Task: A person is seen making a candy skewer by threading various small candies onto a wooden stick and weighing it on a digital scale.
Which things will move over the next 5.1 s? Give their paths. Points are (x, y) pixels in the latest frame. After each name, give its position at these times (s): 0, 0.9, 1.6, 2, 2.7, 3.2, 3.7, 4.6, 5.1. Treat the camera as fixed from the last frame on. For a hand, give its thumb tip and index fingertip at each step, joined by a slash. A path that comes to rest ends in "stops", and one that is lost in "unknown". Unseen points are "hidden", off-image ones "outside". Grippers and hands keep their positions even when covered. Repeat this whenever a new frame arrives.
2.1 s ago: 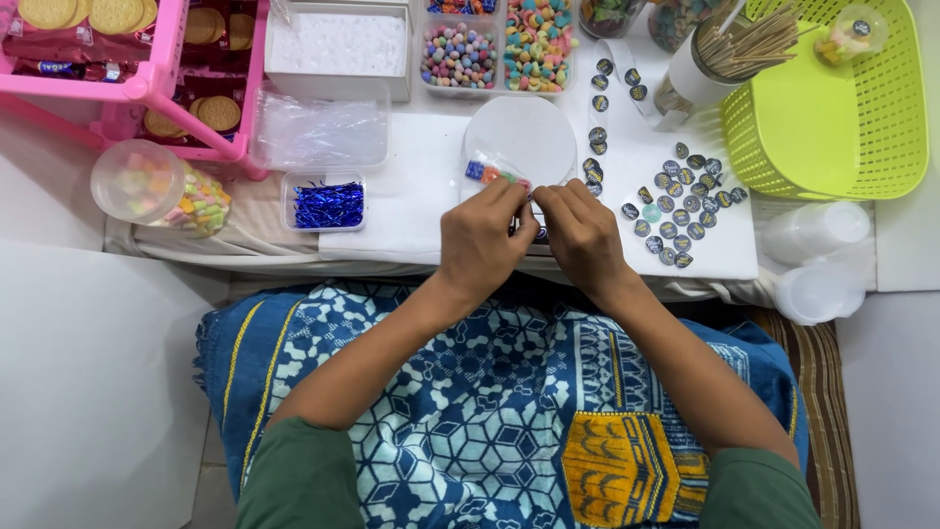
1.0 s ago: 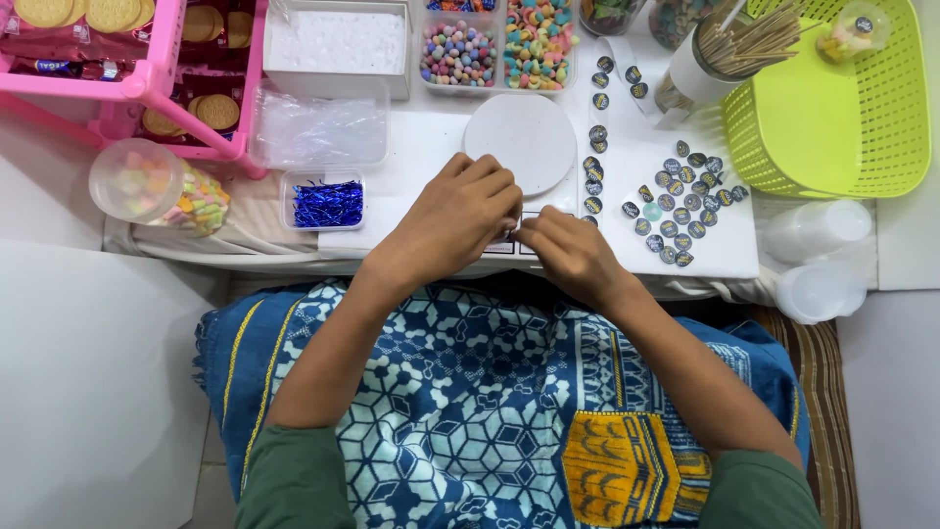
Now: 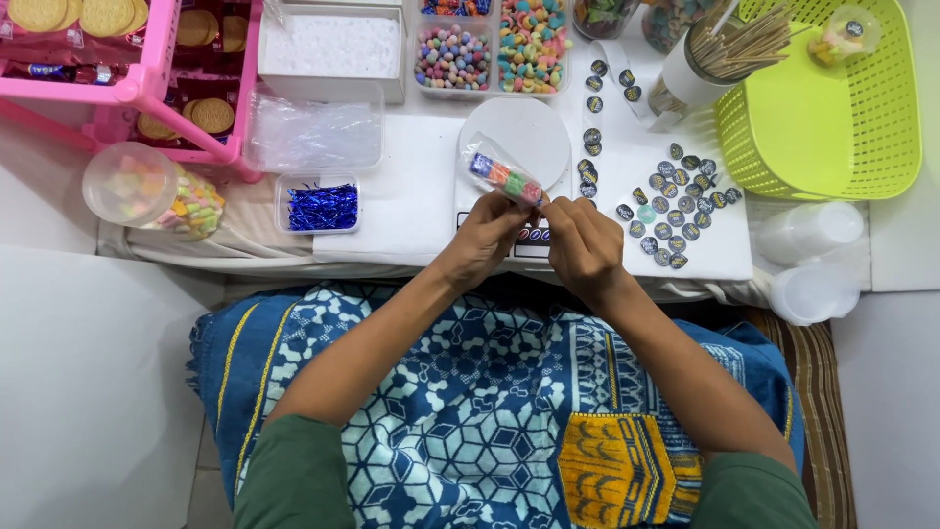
wrapped candy skewer: (511, 181) (524, 177) (540, 185) (534, 188) (536, 192) (533, 205) (525, 222) (522, 225) (518, 227)
left hand: (527, 208)/(538, 203) (526, 194)/(533, 170) (536, 206)/(534, 179) (525, 202)/(528, 183) (528, 200)/(527, 189) (518, 194)/(524, 195) (518, 189)/(529, 180) stops
right hand: (546, 198)/(540, 207) (541, 190)/(544, 182) (539, 194)/(544, 208) (535, 198)/(540, 210) (548, 186)/(548, 197) (554, 183)/(549, 201) (544, 188)/(537, 195) (538, 188)/(536, 205) (534, 190)/(531, 209)

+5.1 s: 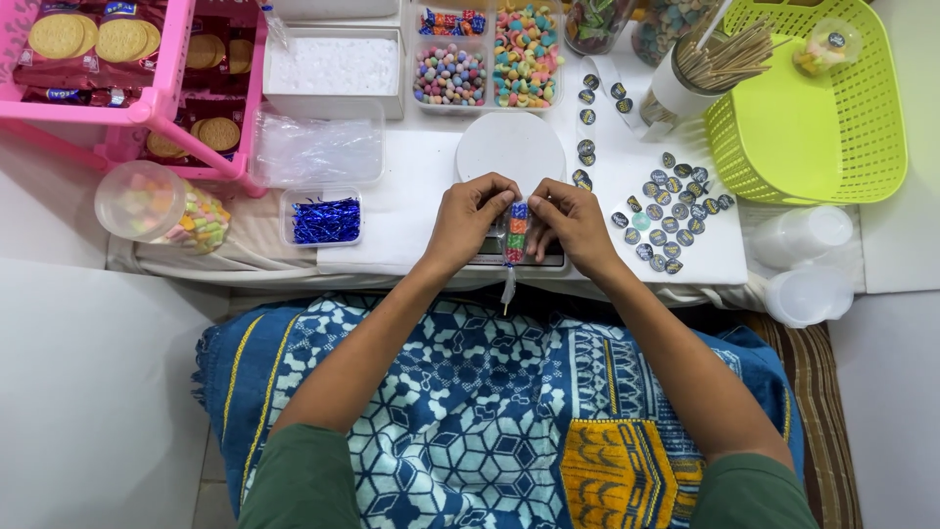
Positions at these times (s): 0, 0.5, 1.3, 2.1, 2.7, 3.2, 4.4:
wrapped candy skewer: (515, 237) (518, 228) (531, 207) (579, 182) (579, 180) (578, 177) (547, 183)
left hand: (513, 194)/(524, 196) (511, 188)/(521, 187) (500, 189)/(515, 191) (517, 242)/(514, 220) (449, 159)/(452, 189) (437, 153)/(454, 190) (431, 151)/(453, 191)
right hand: (530, 200)/(528, 219) (538, 192)/(532, 211) (546, 189)/(543, 198) (590, 164)/(591, 175) (591, 161)/(592, 174) (591, 159)/(591, 170) (566, 165)/(561, 177)

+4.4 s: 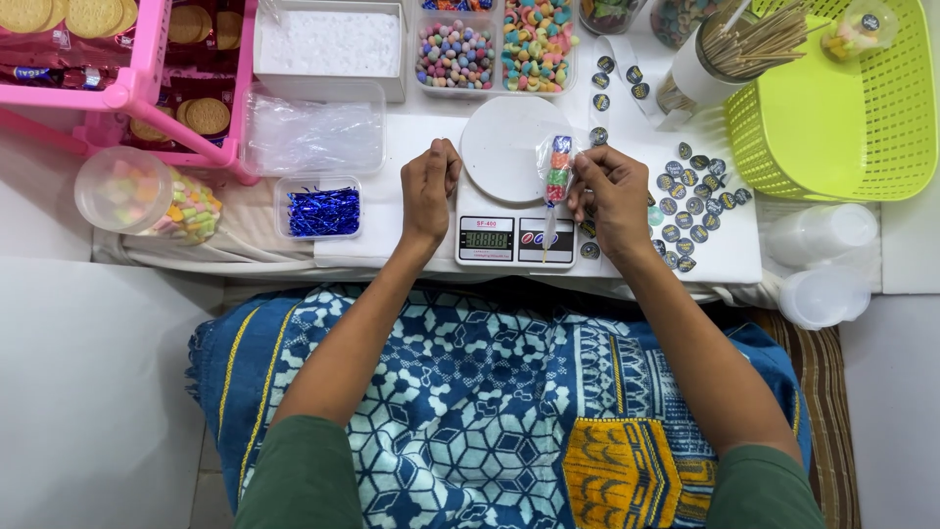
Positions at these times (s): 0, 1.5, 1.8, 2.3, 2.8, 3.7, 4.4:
wrapped candy skewer: (557, 175) (555, 176) (553, 176) (541, 160) stops
right hand: (578, 157)/(571, 169) (575, 159)/(568, 167) (573, 159)/(567, 167) (569, 159)/(561, 150) (583, 146)/(583, 135) (582, 147)/(580, 127) (604, 131)/(600, 121)

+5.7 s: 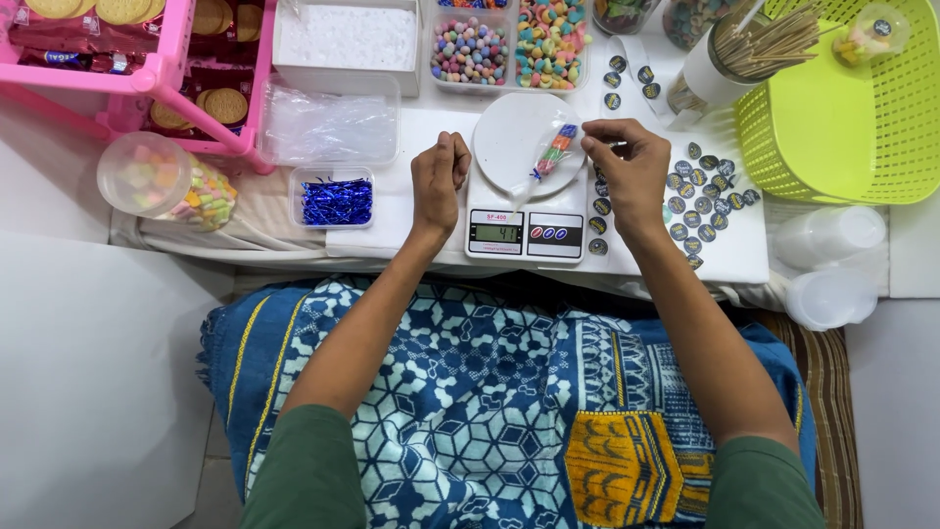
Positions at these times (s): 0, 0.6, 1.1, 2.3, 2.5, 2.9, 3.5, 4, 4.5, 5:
wrapped candy skewer: (554, 153) (581, 158) (519, 179) (469, 155) (469, 156) (471, 156) (473, 156) (486, 160) (495, 166) (497, 170)
round dark label sticker: (609, 132) (609, 132) (609, 132) (609, 132) (609, 132) (611, 137) (623, 120) (517, 172) (496, 160) (499, 164)
left hand: (442, 133)/(467, 175) (454, 136)/(467, 177) (505, 166)/(508, 165) (465, 150)/(459, 163) (467, 151)/(459, 165) (467, 150)/(459, 166) (470, 151)/(460, 167) (493, 162)/(483, 172) (503, 172)/(489, 176) (504, 171)/(492, 176)
right hand: (579, 139)/(585, 124) (597, 131)/(608, 123) (540, 173)/(550, 146) (608, 139)/(612, 113) (606, 140)/(609, 119) (606, 143)/(610, 135) (621, 119)/(620, 119) (513, 165)/(517, 162) (494, 154)/(501, 154) (494, 157)/(501, 159)

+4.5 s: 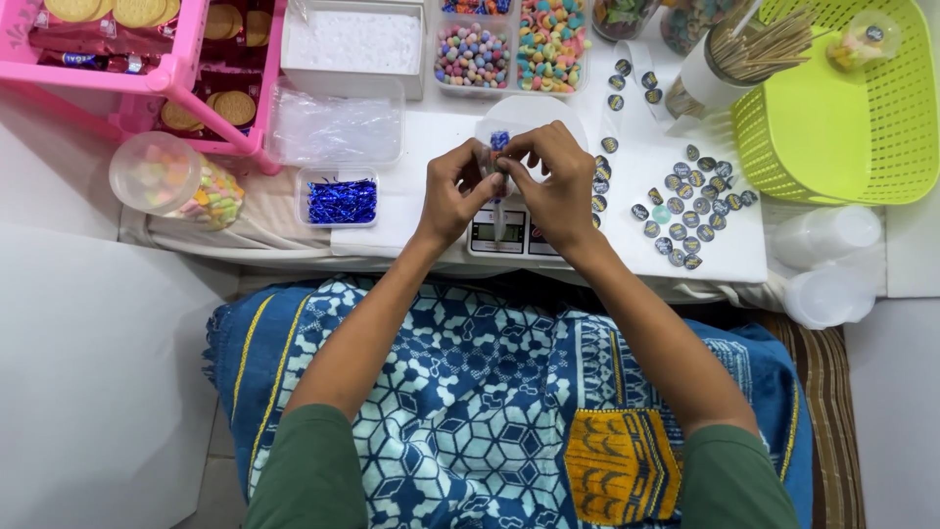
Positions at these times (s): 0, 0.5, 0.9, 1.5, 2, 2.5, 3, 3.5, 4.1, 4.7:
wrapped candy skewer: (499, 166) (501, 170) (502, 170) (502, 171) (502, 172) (496, 171) (501, 172) (503, 172) (499, 167) (539, 128)
round dark label sticker: (501, 159) (503, 163) (503, 165) hidden hidden hidden hidden hidden (502, 160) (544, 121)
right hand: (498, 154)/(505, 154) (498, 157)/(505, 159) (499, 157)/(504, 162) (500, 148)/(505, 156) (499, 156)/(507, 115) (499, 164)/(496, 122) (505, 158)/(504, 130) (506, 157)/(508, 132) (501, 166)/(505, 129) (542, 126)/(560, 98)

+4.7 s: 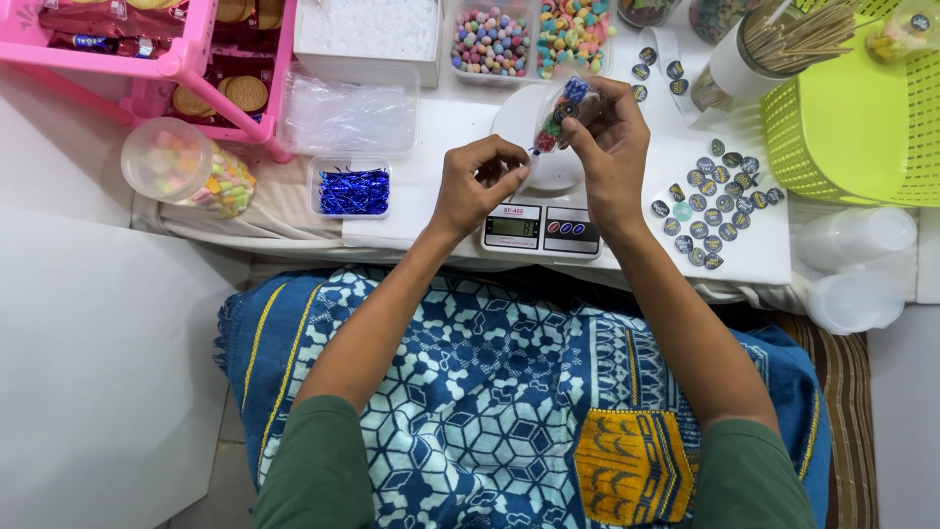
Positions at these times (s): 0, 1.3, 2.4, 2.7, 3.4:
wrapped candy skewer: (558, 121) (463, 54) (468, 48) (495, 66) (537, 99)
round dark label sticker: (564, 113) hidden hidden hidden (537, 94)
left hand: (528, 170)/(526, 166) (459, 113)/(457, 120) (460, 114)/(456, 125) (489, 128)/(487, 132) (549, 156)/(540, 139)
right hand: (562, 118)/(582, 89) (631, 144)/(629, 83) (567, 164)/(597, 99) (542, 161)/(533, 138) (523, 166)/(532, 168)

